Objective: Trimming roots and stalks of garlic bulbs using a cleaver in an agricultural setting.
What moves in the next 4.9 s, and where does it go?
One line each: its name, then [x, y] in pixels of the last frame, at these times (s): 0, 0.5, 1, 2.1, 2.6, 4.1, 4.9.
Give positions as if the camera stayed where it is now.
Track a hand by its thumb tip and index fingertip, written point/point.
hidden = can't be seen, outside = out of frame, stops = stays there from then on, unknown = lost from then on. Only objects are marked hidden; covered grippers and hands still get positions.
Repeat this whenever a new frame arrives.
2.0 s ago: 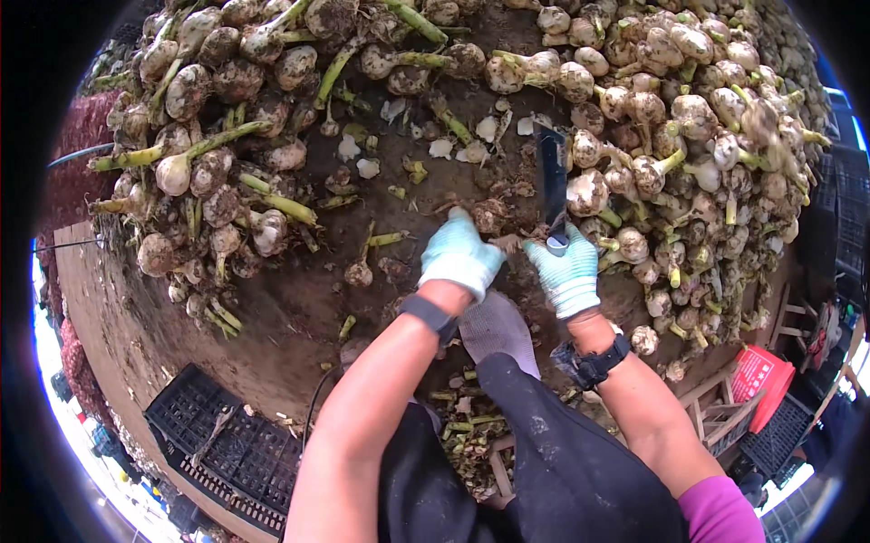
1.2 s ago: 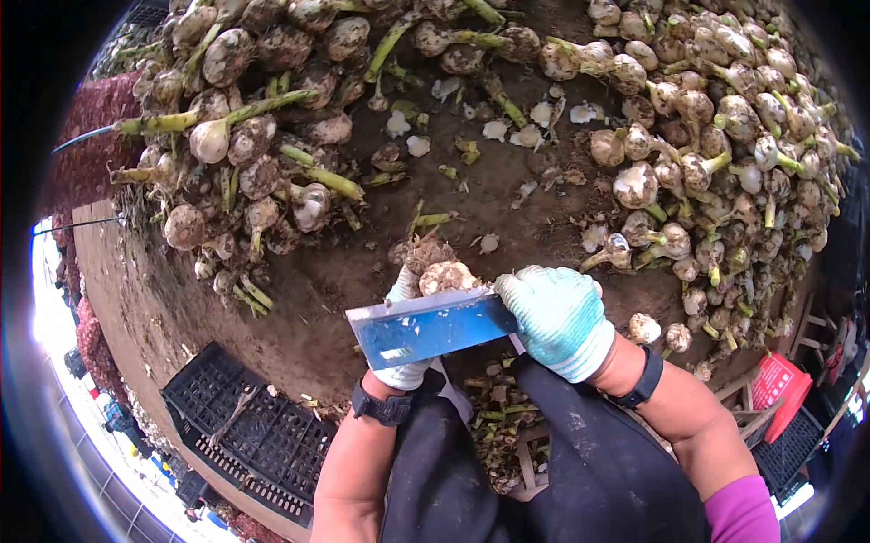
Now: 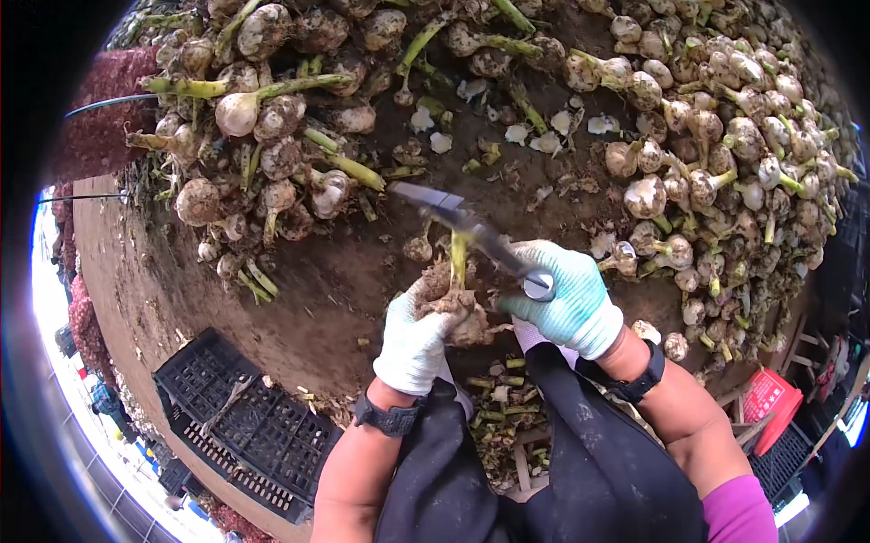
cleaver with blue blade: [469, 228] [565, 201] [564, 235] [578, 223] [572, 224] [567, 227] [450, 254]
dirt-streaked garlic bulb: [462, 319] [742, 171] hidden hidden hidden hidden hidden
small garlic bulb with thin stalk: [417, 250] [460, 288] hidden [186, 448] hidden hidden hidden
large garlic bulb: hidden hidden hidden hidden hidden [343, 284] [360, 298]
left hand: [461, 306]/[461, 275] [448, 259]/[424, 191] [476, 320]/[482, 291] [201, 442]/[178, 439] [237, 247]/[217, 246] [297, 302]/[270, 276] [368, 300]/[357, 275]
right hand: [506, 296]/[506, 261] [554, 270]/[572, 259] [552, 296]/[569, 289] [564, 279]/[570, 268] [562, 283]/[567, 272] [557, 282]/[563, 276] [499, 294]/[493, 270]

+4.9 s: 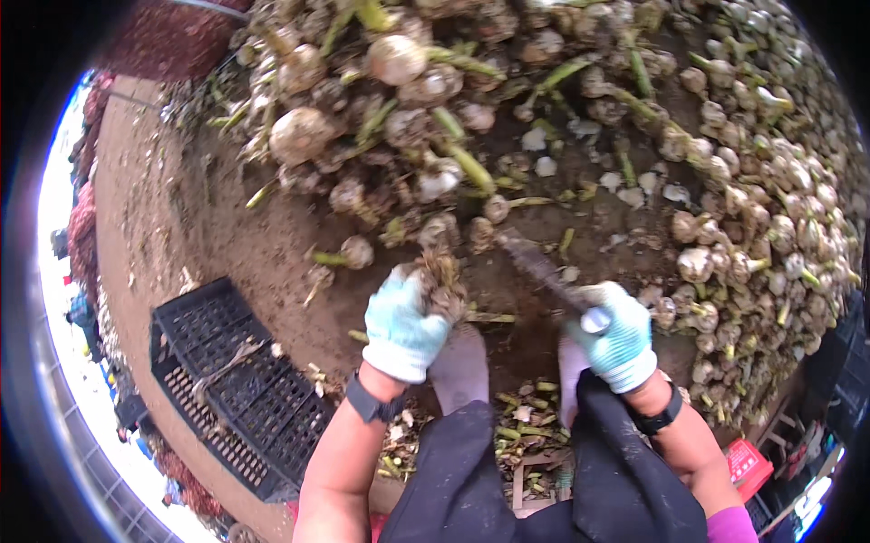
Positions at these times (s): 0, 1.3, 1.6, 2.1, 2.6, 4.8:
cleaver with blue blade: [541, 271] [507, 329] [501, 355] [640, 225] [639, 241] [496, 369]
large garlic bulb: [440, 292] [535, 284] [530, 298] [568, 285] hidden hidden
muddy garlic bulb with thick stalk: [438, 233] [438, 233] [438, 233] [438, 233] [430, 231] [525, 308]
left hand: [444, 296]/[440, 268] [517, 310]/[518, 272] [497, 279]/[528, 279] [587, 341]/[569, 263] [434, 261]/[410, 212] [524, 326]/[533, 308]
right hand: [575, 319]/[578, 296] [583, 322]/[584, 305] [571, 333]/[572, 317] [607, 291]/[618, 286] [606, 299]/[616, 295] [577, 345]/[574, 323]

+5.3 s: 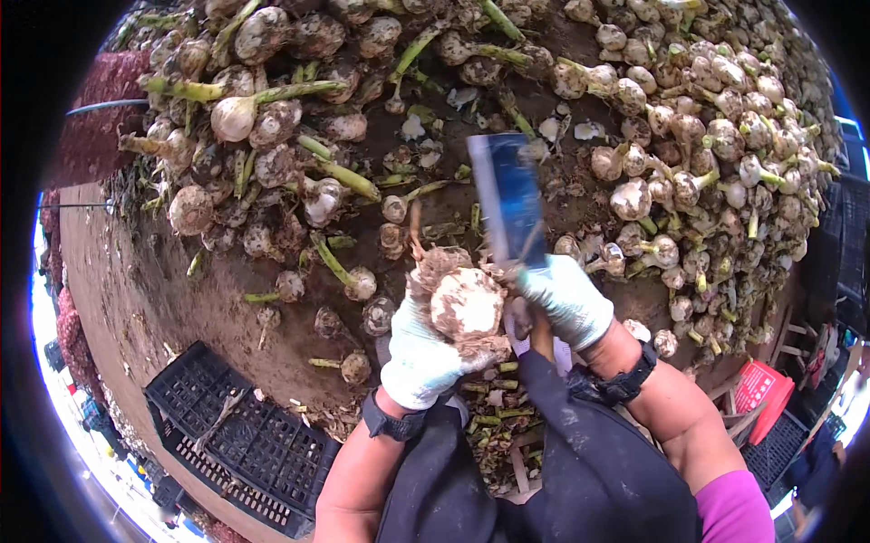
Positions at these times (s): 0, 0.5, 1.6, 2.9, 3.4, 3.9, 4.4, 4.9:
cleaver with blue blade: [510, 204] [450, 304] [396, 365] [512, 234] [512, 199] [394, 353] [415, 373] [526, 211]
muddy garlic bulb with thick stalk: [466, 303] [467, 332] [545, 214] stops
garlic bulb with green stalk: [360, 284] [360, 284] [417, 304] [431, 318] hidden hidden hidden hidden
dark muddy garlic bulb: [328, 322] [328, 322] [328, 322] [328, 322] [335, 319] [403, 310] [423, 312] [430, 325]
left hand: [492, 344]/[464, 266] [464, 320]/[455, 286] [394, 306]/[395, 278] [453, 310]/[434, 272] [343, 326]/[301, 326] [393, 307]/[391, 290] [410, 296]/[412, 278] [466, 348]/[436, 295]
right hand: [505, 282]/[503, 280] [514, 294]/[507, 274] [476, 335]/[471, 322] [534, 271]/[533, 256] [503, 275]/[513, 265] [466, 330]/[464, 321] [489, 337]/[480, 321] [526, 265]/[536, 260]

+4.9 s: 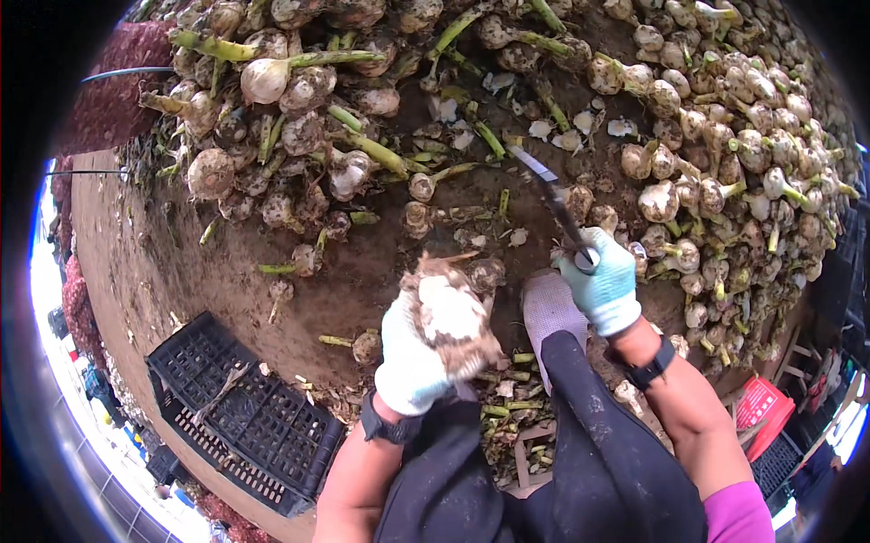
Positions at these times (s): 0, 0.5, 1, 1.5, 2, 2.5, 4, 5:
cleaver with blue blade: [552, 201] [468, 241] [561, 209] [512, 245] [430, 351] [485, 245] [535, 203] [448, 349]
dark muddy garlic bulb: [449, 310] [462, 322] [469, 278] hidden hidden hidden hidden hidden
dark muddy garlic bulb: [487, 274] [487, 277] [487, 279] [486, 281] [463, 291] [483, 351] hidden hidden
brownish garlic bulb with green stalk: [367, 348] [367, 348] [367, 348] [367, 348] [367, 348] [367, 348] [364, 348] [445, 301]
left hand: [485, 336]/[456, 280] [454, 306]/[456, 277] [471, 318]/[456, 256] [497, 297]/[473, 256] [430, 262]/[459, 256] [490, 345]/[485, 287] [374, 371]/[354, 327] [459, 312]/[448, 284]
right hand: [548, 256]/[558, 252] [496, 315]/[493, 272] [566, 269]/[580, 257] [556, 283]/[558, 264] [522, 321]/[522, 307] [542, 268]/[535, 254] [538, 271]/[552, 254] [510, 306]/[499, 285]

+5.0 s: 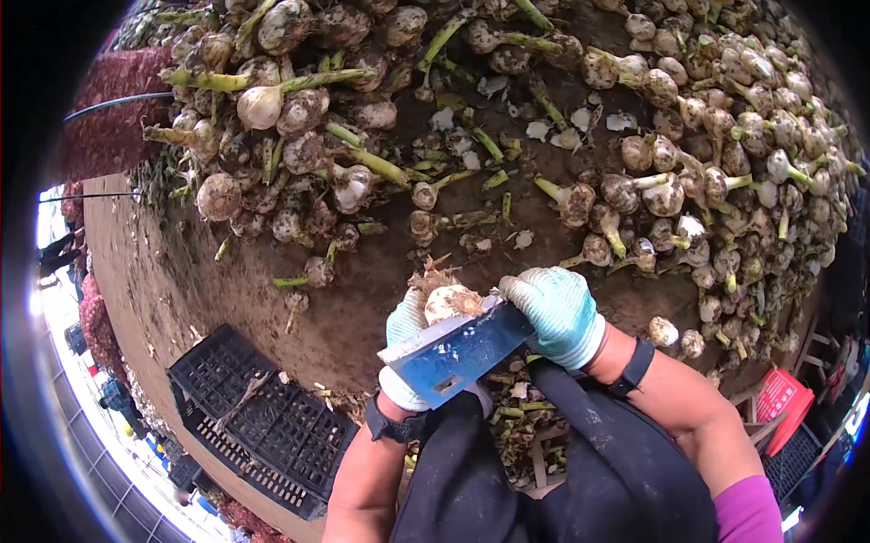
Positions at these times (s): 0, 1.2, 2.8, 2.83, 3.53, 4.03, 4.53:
cleaver with blue blade: [458, 352] [537, 195] [488, 199] [487, 200] [542, 179] [538, 196] [571, 192]
brownish garlic bulb with green stalk: [451, 305] [674, 260] hidden hidden hidden hidden hidden
garlic bulb with short green stalk: [318, 271] [318, 271] [479, 297] [477, 299] [520, 277] hidden hidden
tiny garlic bulb with dry stalk: [296, 303] [296, 303] [296, 303] [296, 303] [296, 303] [319, 290] [334, 289]
left hand: [464, 315]/[454, 289] [441, 309]/[406, 234] [498, 322]/[449, 253] [498, 319]/[447, 248] [506, 348]/[488, 277] [348, 289]/[312, 277] [355, 303]/[332, 269]
right hand: [518, 308]/[506, 288] [545, 260]/[553, 249] [494, 287]/[493, 271] [488, 292]/[486, 275] [542, 255]/[547, 244] [531, 268]/[546, 257] [554, 261]/[568, 253]

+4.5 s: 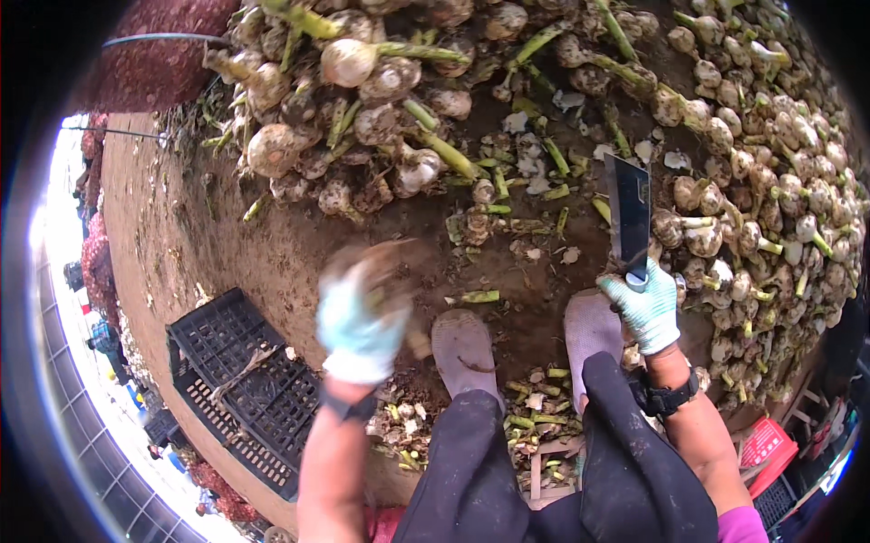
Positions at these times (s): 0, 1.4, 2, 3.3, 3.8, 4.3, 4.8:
cleaver with blue blade: [628, 217] [726, 205] [829, 375] [853, 329] [607, 60] [605, 149] [610, 172]
tiny garlic bulb with dry stalk: [374, 271] [254, 426] hidden hidden hidden hidden hidden
left hand: [394, 289]/[380, 250] [220, 440]/[234, 371] [328, 479]/[317, 468] [373, 428]/[326, 376] [328, 100]/[274, 92] [480, 275]/[482, 233] [340, 269]/[308, 239]
right hand: [602, 281]/[615, 275] [686, 280]/[694, 265] [773, 403]/[786, 389] [793, 397]/[800, 383] [599, 150]/[609, 131] [580, 208]/[589, 200] [592, 232]/[601, 230]

